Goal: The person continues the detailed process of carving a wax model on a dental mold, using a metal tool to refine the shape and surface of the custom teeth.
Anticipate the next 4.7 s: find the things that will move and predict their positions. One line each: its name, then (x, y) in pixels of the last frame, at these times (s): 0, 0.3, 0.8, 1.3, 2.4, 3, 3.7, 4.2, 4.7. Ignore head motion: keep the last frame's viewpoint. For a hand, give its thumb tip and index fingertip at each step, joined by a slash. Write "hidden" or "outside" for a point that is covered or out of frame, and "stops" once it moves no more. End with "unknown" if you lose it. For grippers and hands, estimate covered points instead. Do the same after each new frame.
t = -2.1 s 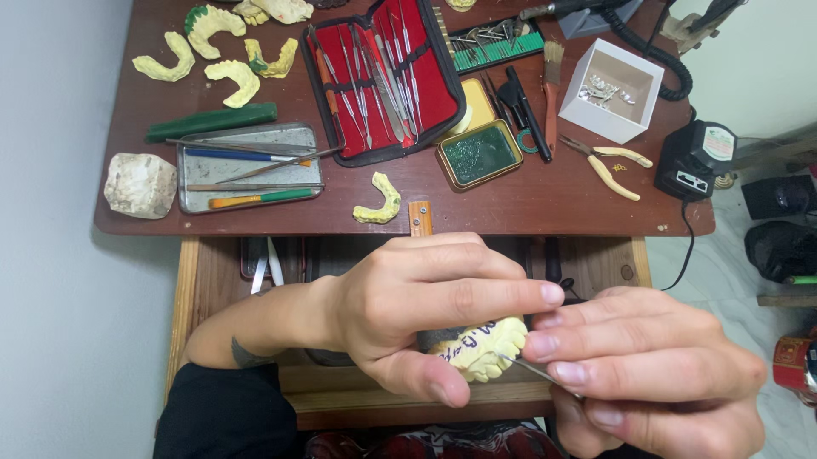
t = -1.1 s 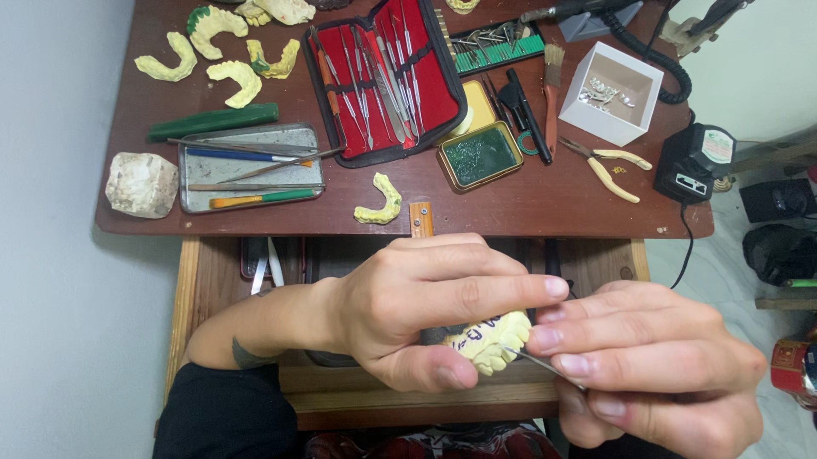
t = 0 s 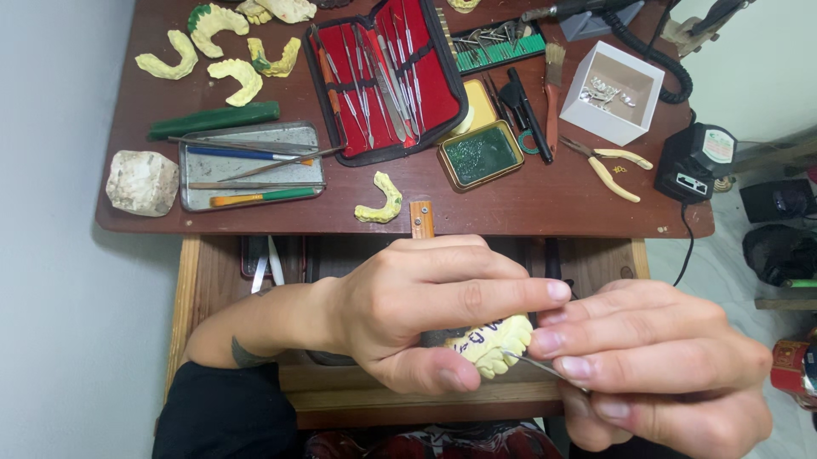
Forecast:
yellow dental mold with purple writing: (493, 343) (493, 341) (497, 349) (498, 344) (499, 346) (500, 345) (511, 361) (503, 312) (502, 317)
thin metal carving tool: (553, 371) (555, 370) (561, 378) (556, 376) (555, 374) (558, 372) (618, 395) (576, 358) (568, 364)
left hand: (465, 380)/(547, 289) (466, 378)/(548, 287) (464, 377)/(556, 296) (461, 361)/(551, 294) (462, 364)/(554, 297) (461, 359)/(554, 297) (492, 421)/(557, 307) (528, 383)/(503, 264) (536, 396)/(498, 270)
right hand: (576, 417)/(607, 407) (579, 419)/(604, 401) (579, 418)/(610, 410) (567, 415)/(604, 410) (576, 421)/(601, 406) (581, 423)/(606, 403) (627, 409)/(670, 417) (579, 373)/(620, 382) (567, 375)/(613, 394)

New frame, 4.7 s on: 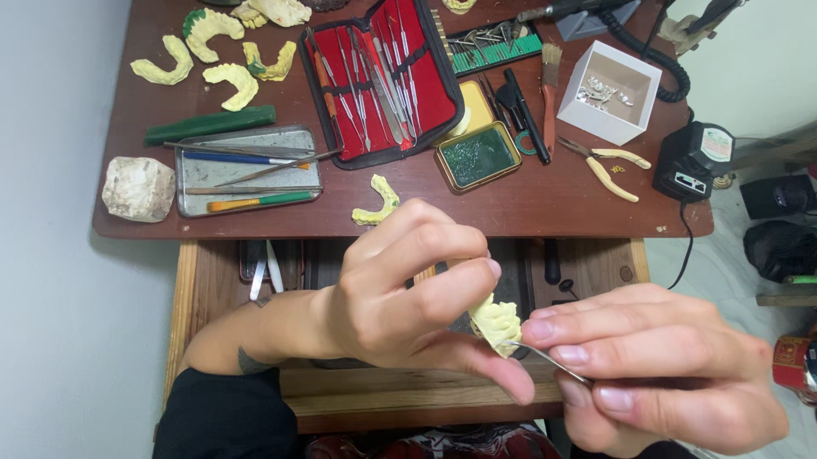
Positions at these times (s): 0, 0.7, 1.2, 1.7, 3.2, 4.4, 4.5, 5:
left hand: (530, 400)/(489, 275) (531, 395)/(492, 275) (533, 394)/(492, 277) (531, 397)/(492, 279) (525, 406)/(499, 282) stops
right hand: (561, 378)/(607, 398) (554, 379)/(606, 396) (556, 403)/(603, 397) (551, 394)/(601, 403) (549, 399)/(600, 407) (554, 396)/(600, 409) (551, 398)/(596, 411) (539, 401)/(595, 415)

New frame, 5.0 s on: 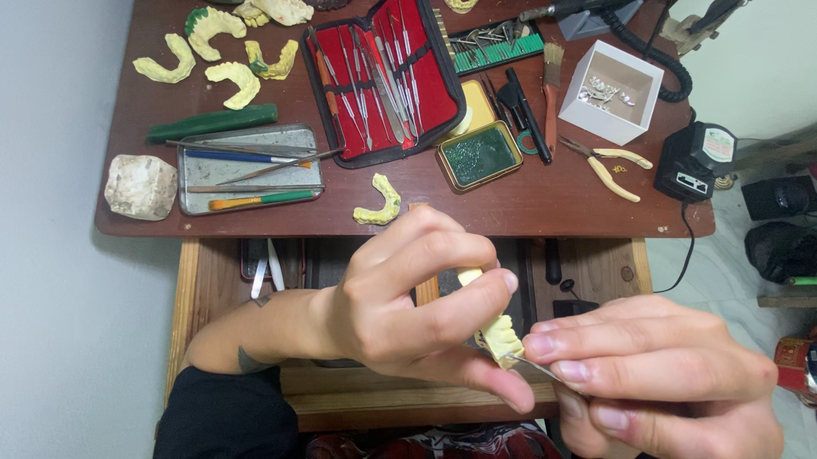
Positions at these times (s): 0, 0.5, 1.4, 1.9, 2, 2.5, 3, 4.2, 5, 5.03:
yellow dental mold with purple writing: (498, 330) (496, 331) (498, 333) (497, 333) (497, 333) (496, 334) (490, 352) stops
thin metal carving tool: (559, 380) (559, 379) (562, 383) (559, 383) (559, 383) (561, 383) (549, 387) (544, 380) stops
left hand: (526, 409)/(505, 285) (527, 410)/(504, 284) (530, 406)/(504, 287) (531, 404)/(505, 285) (531, 405)/(503, 286) (521, 410)/(506, 287) (474, 383)/(535, 309) (478, 380)/(538, 314) stops
right hand: (541, 400)/(597, 415) (547, 408)/(598, 419) (546, 407)/(594, 421) (543, 410)/(594, 422) (545, 411)/(587, 418) (563, 410)/(585, 396) (550, 409)/(600, 424) (551, 412)/(590, 420) (565, 416)/(561, 378) (567, 417)/(561, 378)

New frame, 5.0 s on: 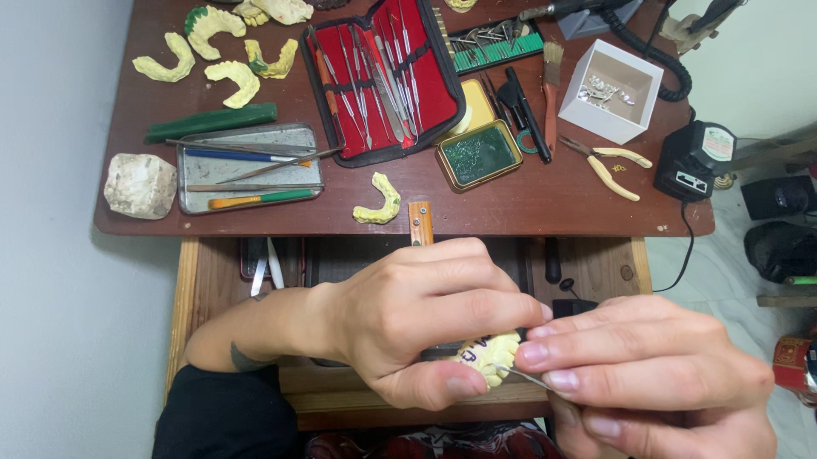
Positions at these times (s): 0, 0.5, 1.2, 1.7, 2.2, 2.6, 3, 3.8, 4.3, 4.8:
yellow dental mold with purple writing: (490, 356) (489, 354) (491, 357) (490, 357) (489, 359) (491, 381) (499, 353) (498, 332) stops
thin metal carving tool: (544, 384) (545, 381) (544, 384) (550, 383) (549, 386) (560, 414) (567, 399) (562, 380) stops
left hand: (477, 380)/(538, 315) (480, 379)/(539, 313) (478, 381)/(538, 315) (478, 381)/(542, 316) (479, 386)/(539, 319) (473, 419)/(544, 336) (497, 423)/(532, 308) (525, 407)/(518, 285) stops
right hand: (568, 416)/(562, 377) (541, 409)/(583, 412) (545, 412)/(579, 410) (548, 405)/(582, 405) (576, 416)/(565, 380) (606, 440)/(576, 404) (614, 436)/(584, 387) (548, 410)/(597, 422) (552, 410)/(595, 419) (546, 405)/(597, 422)

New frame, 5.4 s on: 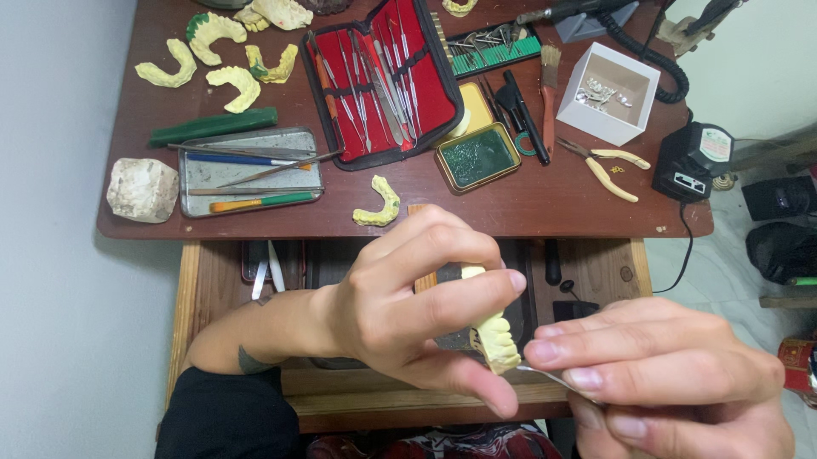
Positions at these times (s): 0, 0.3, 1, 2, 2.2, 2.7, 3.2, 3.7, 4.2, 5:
yellow dental mold with purple writing: (493, 337) (493, 344) (492, 335) (491, 333) (492, 333) (491, 334) (491, 334) (492, 354) (492, 358) (495, 327)
left hand: (510, 414)/(512, 287) (506, 420)/(494, 292) (516, 413)/(481, 288) (517, 411)/(486, 287) (516, 410)/(487, 287) (516, 412)/(485, 286) (517, 410)/(484, 289) (504, 437)/(480, 301) (506, 436)/(478, 302) (523, 404)/(495, 287)
right hand: (571, 410)/(596, 398) (576, 428)/(609, 428) (553, 409)/(599, 410) (548, 410)/(594, 414) (546, 410)/(594, 417) (550, 416)/(592, 419) (548, 411)/(595, 415) (573, 421)/(628, 424) (570, 418)/(626, 429) (567, 407)/(615, 420)

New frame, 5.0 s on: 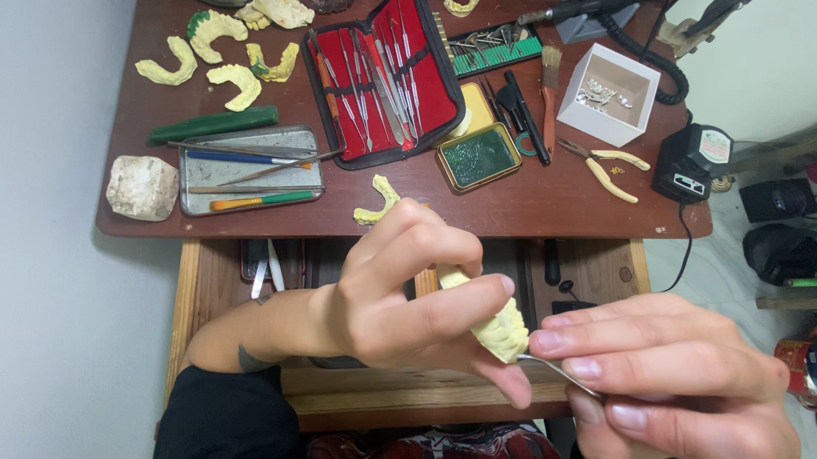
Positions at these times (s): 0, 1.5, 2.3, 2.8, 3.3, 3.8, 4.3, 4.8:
yellow dental mold with purple writing: (498, 326) (500, 331) (503, 332) (502, 330) (501, 331) (501, 339) (457, 358) (457, 357)
thin metal carving tool: (569, 377) (567, 367) (572, 369) (568, 363) (570, 364) (570, 371) (528, 387) (523, 379)
left hand: (526, 404)/(499, 287) (533, 404)/(503, 295) (533, 404)/(503, 295) (528, 402)/(505, 295) (529, 405)/(506, 295) (520, 410)/(508, 301) (485, 387)/(499, 332) (492, 382)/(499, 329)
right hand: (570, 406)/(618, 419) (551, 379)/(610, 404) (552, 391)/(615, 405) (555, 370)/(612, 397) (556, 369)/(615, 402) (554, 374)/(623, 407) (529, 403)/(564, 412) (519, 405)/(551, 398)

